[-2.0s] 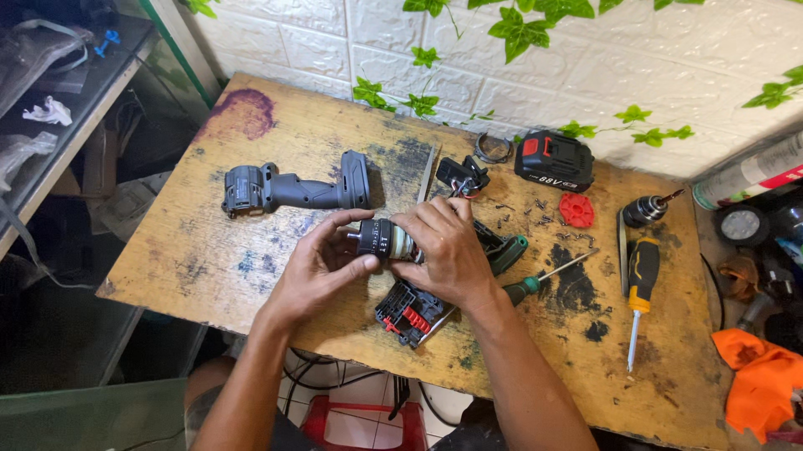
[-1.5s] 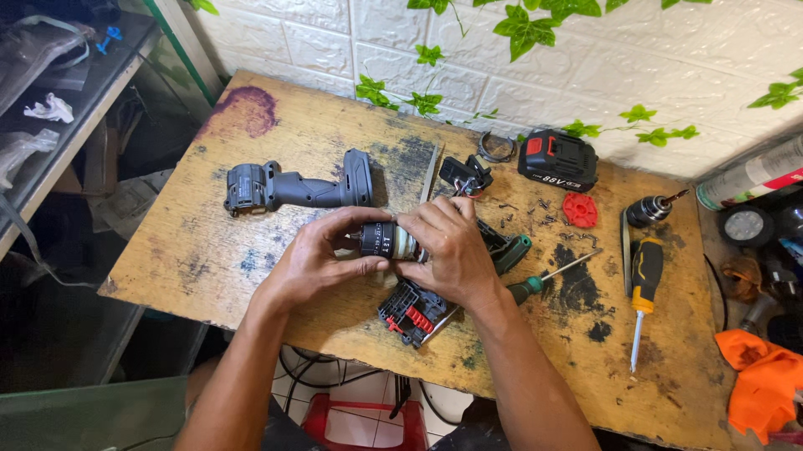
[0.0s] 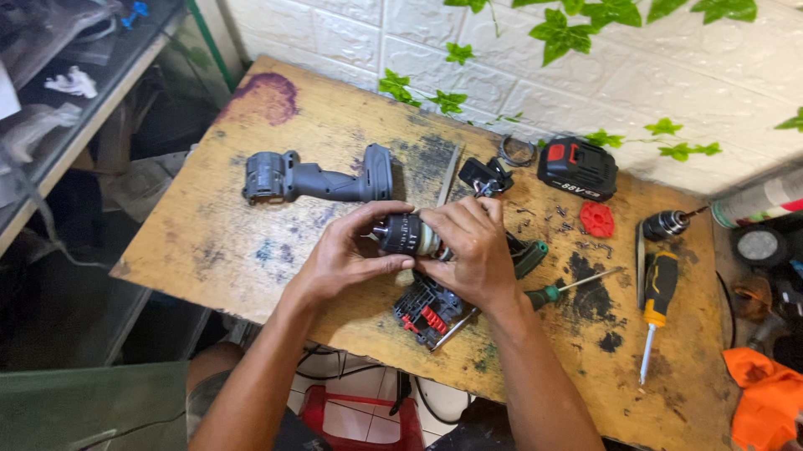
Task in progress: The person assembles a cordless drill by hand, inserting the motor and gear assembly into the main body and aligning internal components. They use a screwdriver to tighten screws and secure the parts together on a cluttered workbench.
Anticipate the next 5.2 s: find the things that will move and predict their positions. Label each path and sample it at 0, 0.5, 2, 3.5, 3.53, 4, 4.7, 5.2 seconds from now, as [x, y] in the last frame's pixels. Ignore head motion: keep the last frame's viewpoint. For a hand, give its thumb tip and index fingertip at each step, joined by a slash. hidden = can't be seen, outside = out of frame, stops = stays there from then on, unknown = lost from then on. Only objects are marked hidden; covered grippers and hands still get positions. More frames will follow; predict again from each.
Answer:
drill motor and gearbox assembly: [417, 237] [413, 238] [408, 236] [405, 238] stops
left hand: [409, 264]/[408, 204] [411, 266]/[410, 210] [401, 261]/[380, 221] [405, 268]/[374, 229] [405, 268]/[374, 230] [403, 269]/[372, 232] [404, 267]/[374, 228] [395, 265]/[374, 216]
right hand: [409, 257]/[418, 218] [406, 259]/[416, 219] [424, 247]/[429, 220] [431, 236]/[428, 224] [431, 236]/[428, 224] [427, 236]/[427, 223] [426, 234]/[425, 220] [416, 255]/[415, 216]

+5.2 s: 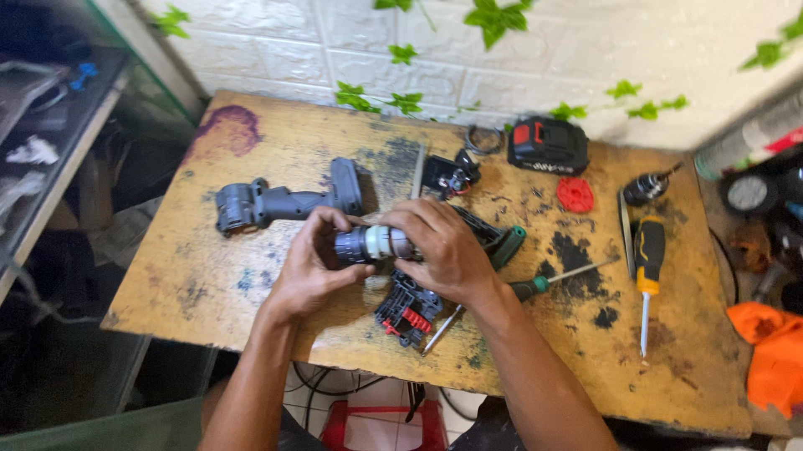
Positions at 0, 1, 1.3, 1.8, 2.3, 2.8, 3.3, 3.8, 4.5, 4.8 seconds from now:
drill motor and gearbox assembly: [374, 243] [373, 238] [371, 239] [366, 228] [358, 225] [359, 221] [361, 223] [362, 222] [373, 183] [368, 171]
small red slider switch: [421, 318] [421, 318] [421, 318] [421, 318] [421, 318] [416, 311] [436, 287] [458, 262] [513, 279] [520, 284]
black wired control module: [449, 174] [449, 174] [449, 174] [449, 174] [449, 174] [449, 174] [449, 174] [449, 174] [452, 181] [445, 192]
left hand: [375, 272]/[346, 227] [369, 270]/[362, 220] [367, 269]/[360, 222] [359, 254]/[350, 211] [356, 248]/[346, 207] [355, 242]/[346, 206] [361, 244]/[354, 206] [359, 243]/[353, 205] [357, 205]/[356, 172] [348, 197]/[348, 160]
right hand: [393, 259]/[381, 222] [429, 225]/[451, 181] [472, 284]/[481, 271] [486, 288]/[489, 268] [482, 295]/[484, 291] [421, 332]/[417, 316] [459, 316]/[457, 307] [461, 276]/[462, 267] [518, 287]/[516, 283] [527, 294]/[527, 290]

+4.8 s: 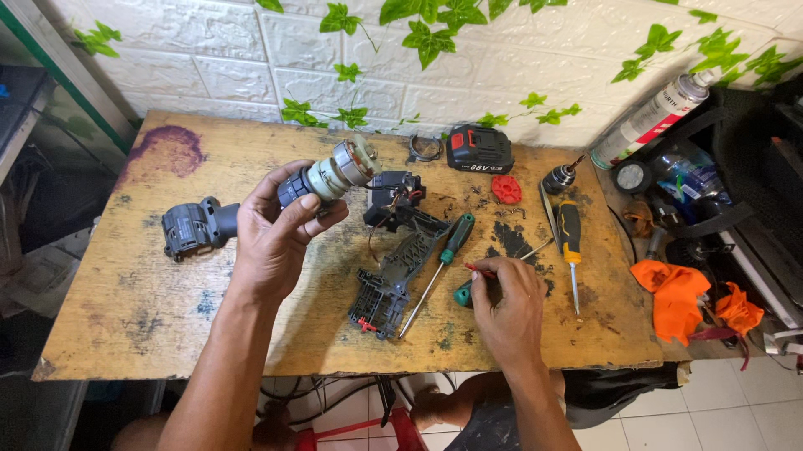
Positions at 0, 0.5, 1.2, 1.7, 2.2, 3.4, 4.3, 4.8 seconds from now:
drill motor and gearbox assembly: [329, 175] [369, 194] [371, 290] [369, 297] [367, 299] [366, 296] stops
small red slider switch: [470, 267] [460, 263] [441, 258] stops
black wired control module: [395, 194] [436, 205] [430, 177] [422, 193] [425, 209] [460, 247] stops
left hand: [313, 200]/[308, 166] [354, 217]/[348, 171] [351, 312]/[364, 264] [353, 318]/[365, 272] [349, 321]/[363, 278] [344, 316]/[359, 272] [344, 293]/[355, 267] [340, 299]/[351, 269]
right hand: [477, 274]/[476, 271] [414, 244]/[431, 182] [417, 212]/[413, 205] [414, 221]/[405, 217] [418, 234]/[415, 225] [383, 333]/[397, 290] [382, 329]/[390, 296] [382, 328]/[391, 296]

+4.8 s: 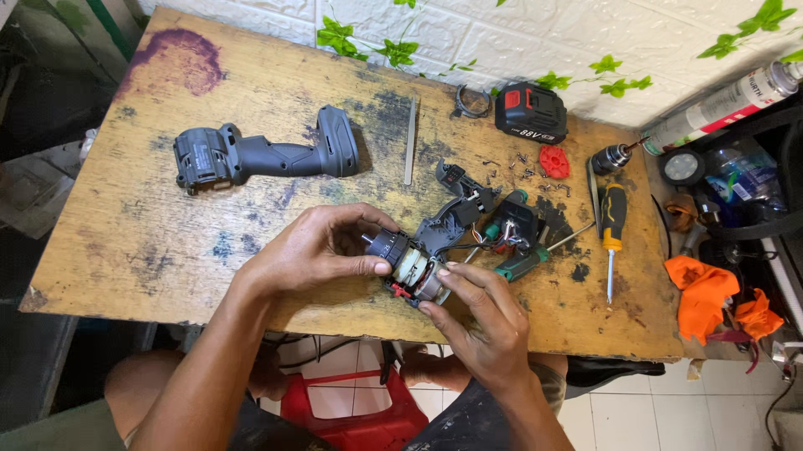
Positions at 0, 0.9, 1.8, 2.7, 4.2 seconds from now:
open drill housing half with ribbed interior: [438, 231] [435, 215] stops
left hand: [388, 270]/[398, 236] [395, 291]/[392, 234] [389, 288]/[385, 243] [386, 292]/[388, 241] [408, 301]/[410, 236]
right hand: [426, 305]/[443, 273] [439, 291]/[448, 250] [412, 309]/[431, 285] [412, 292]/[412, 256] [406, 304]/[434, 262]

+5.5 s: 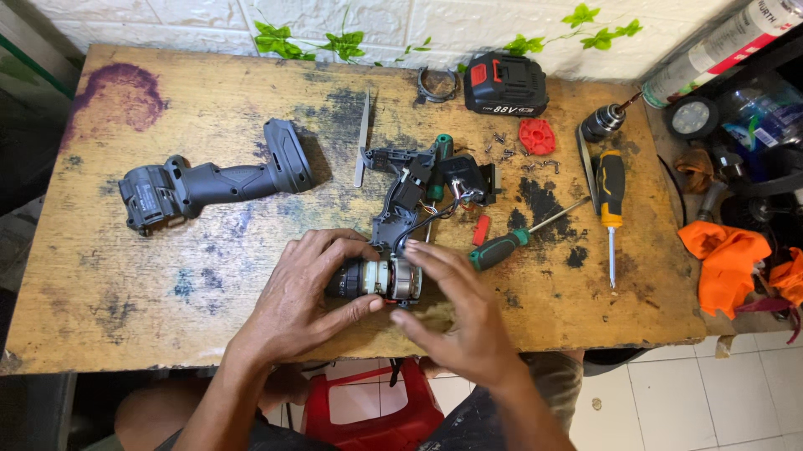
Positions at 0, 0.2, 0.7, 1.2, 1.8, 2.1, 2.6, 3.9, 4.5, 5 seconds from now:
left hand: [383, 302]/[376, 262] [384, 312]/[380, 260] [386, 318]/[385, 259] [383, 314]/[384, 257] [377, 310]/[378, 257] [381, 318]/[381, 255] stops
right hand: [392, 318]/[408, 253] [410, 302]/[407, 255] [409, 302]/[401, 253] [408, 298]/[404, 256] [388, 308]/[387, 248] [392, 306]/[393, 256] [393, 306]/[396, 258] [404, 295]/[398, 257] [391, 305]/[399, 259] [397, 301]/[411, 268]

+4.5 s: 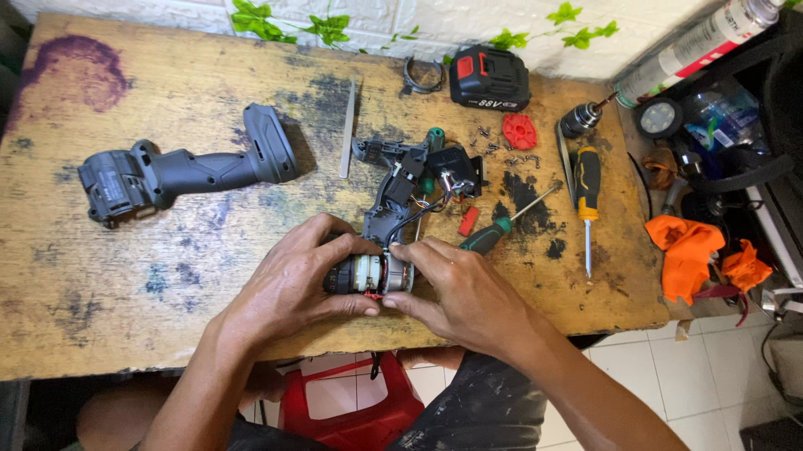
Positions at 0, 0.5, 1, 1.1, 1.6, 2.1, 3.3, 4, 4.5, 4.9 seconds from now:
left hand: [380, 315]/[379, 253] [379, 317]/[379, 251] [379, 316]/[375, 252] [380, 315]/[375, 251] [377, 316]/[373, 255] [380, 316]/[375, 253] [381, 316]/[373, 252] [368, 322]/[368, 249] [366, 310]/[364, 247] [382, 328]/[361, 234]
right hand: [385, 302]/[391, 255] [389, 297]/[402, 264] [390, 296]/[406, 270] [397, 290]/[410, 269] [401, 291]/[400, 263] [397, 292]/[386, 266] [392, 297]/[398, 285] [400, 300]/[383, 275] [383, 310]/[375, 297] [431, 268]/[430, 248]

